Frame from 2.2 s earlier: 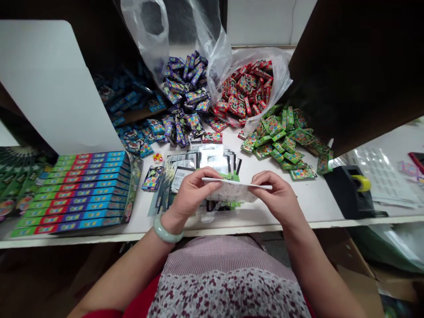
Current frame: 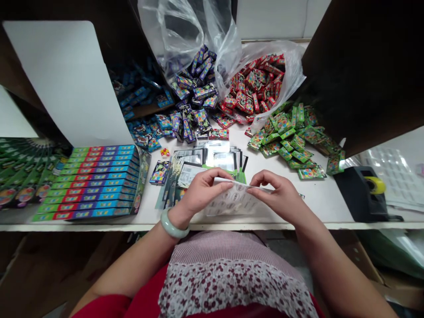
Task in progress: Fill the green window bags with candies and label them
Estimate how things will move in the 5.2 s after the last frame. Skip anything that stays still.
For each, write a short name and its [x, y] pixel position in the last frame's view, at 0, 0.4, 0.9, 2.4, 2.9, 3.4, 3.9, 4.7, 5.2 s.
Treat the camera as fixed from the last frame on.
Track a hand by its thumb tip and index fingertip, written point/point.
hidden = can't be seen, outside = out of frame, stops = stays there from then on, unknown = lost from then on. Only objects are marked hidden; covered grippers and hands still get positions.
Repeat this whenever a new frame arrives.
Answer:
white sticker sheet: [235, 198] [234, 197] [238, 198] [263, 199] [261, 193] stops
green candy pack: hidden hidden hidden hidden [293, 194] [288, 194] [266, 200] stops
green window bag: hidden hidden hidden [215, 182] [215, 182] [215, 182] [218, 175] [205, 175] [197, 175]
green candy pack: [311, 173] [311, 173] [311, 173] [311, 173] [311, 173] [311, 173] [311, 173] [278, 154] [229, 155]
left hand: [233, 184]/[232, 183] [232, 184]/[232, 183] [231, 186]/[233, 182] [255, 180]/[253, 183] [255, 172]/[255, 174] [257, 176]/[256, 177] [219, 185]/[220, 157] [202, 189]/[201, 162] [194, 193]/[185, 159]
right hand: [249, 189]/[252, 190] [249, 188]/[249, 189] [248, 189]/[250, 191] [282, 191]/[284, 194] [293, 200]/[292, 189] [293, 205]/[293, 192] [292, 187]/[290, 181] [289, 151]/[288, 143] [231, 150]/[232, 145]

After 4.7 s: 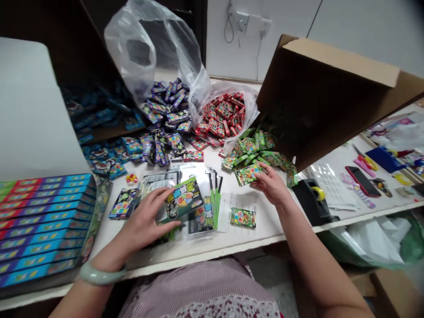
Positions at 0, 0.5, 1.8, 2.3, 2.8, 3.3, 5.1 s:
green window bag: [180, 201] [171, 203] [178, 207] [169, 199] [160, 200] [155, 198] hidden
green candy pack: [248, 174] [204, 179] [203, 199] hidden hidden hidden hidden
left hand: [177, 218]/[176, 189] [167, 225]/[158, 188] [168, 233]/[165, 190] [162, 221]/[153, 186] [155, 220]/[144, 184] [152, 218]/[138, 184] unknown
right hand: [256, 172]/[255, 164] [207, 174]/[207, 168] [206, 210]/[188, 192] [193, 180]/[187, 174] [189, 162]/[193, 157] [208, 159]/[200, 157] unknown

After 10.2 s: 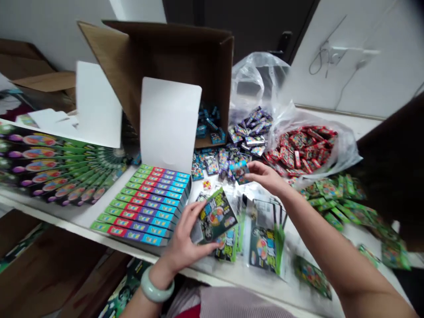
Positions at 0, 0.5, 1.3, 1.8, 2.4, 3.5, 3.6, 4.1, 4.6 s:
green window bag: [215, 217] [232, 216] [247, 229] [251, 223] [257, 251] [270, 259] [268, 257] [272, 253] [275, 256]
blue candy pack: [240, 170] [260, 210] [270, 227] hidden hidden hidden hidden hidden hidden
left hand: [217, 242]/[206, 203] [228, 236]/[227, 202] [240, 253]/[243, 212] [249, 241]/[240, 210] [246, 247]/[248, 214] [266, 230]/[266, 230] [263, 233]/[266, 228] [260, 225]/[264, 222] [260, 224]/[266, 222]
right hand: [244, 175]/[240, 171] [264, 226]/[262, 200] [278, 245]/[261, 215] [271, 225]/[268, 204] [276, 233]/[273, 221] [284, 236]/[284, 236] [284, 238]/[284, 236] [336, 243]/[328, 238] [344, 266]/[341, 266]

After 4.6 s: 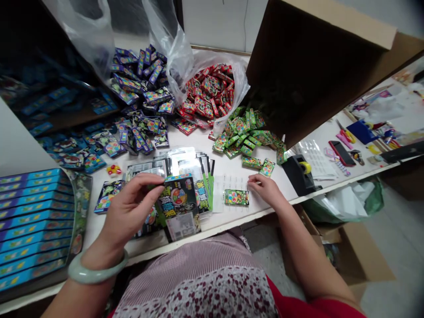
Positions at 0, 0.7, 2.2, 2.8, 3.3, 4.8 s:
green window bag: [180, 208] [167, 216] [62, 214] outside outside hidden
left hand: [161, 188]/[163, 183] [159, 191]/[161, 188] outside outside outside unknown
right hand: [251, 182]/[250, 183] [165, 182]/[170, 182] [47, 221]/[79, 187] outside outside outside

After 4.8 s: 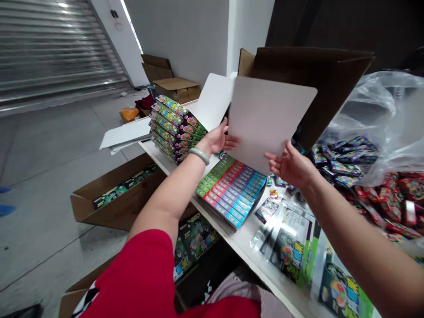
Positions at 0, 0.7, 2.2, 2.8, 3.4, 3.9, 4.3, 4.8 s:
candy display box with lid: [232, 190] [225, 199] [230, 194] [234, 185] stops
left hand: [228, 116]/[237, 131] [211, 165]/[212, 156] [197, 208]/[203, 193] [206, 201]/[207, 188] [206, 202]/[208, 189] [203, 205]/[201, 206] [205, 204]/[202, 208] [207, 204]/[202, 209]
right hand: [288, 139]/[273, 147] [255, 188]/[248, 176] [253, 213]/[247, 202] [257, 209]/[253, 197] [256, 211]/[253, 200] [257, 213]/[253, 199] stops

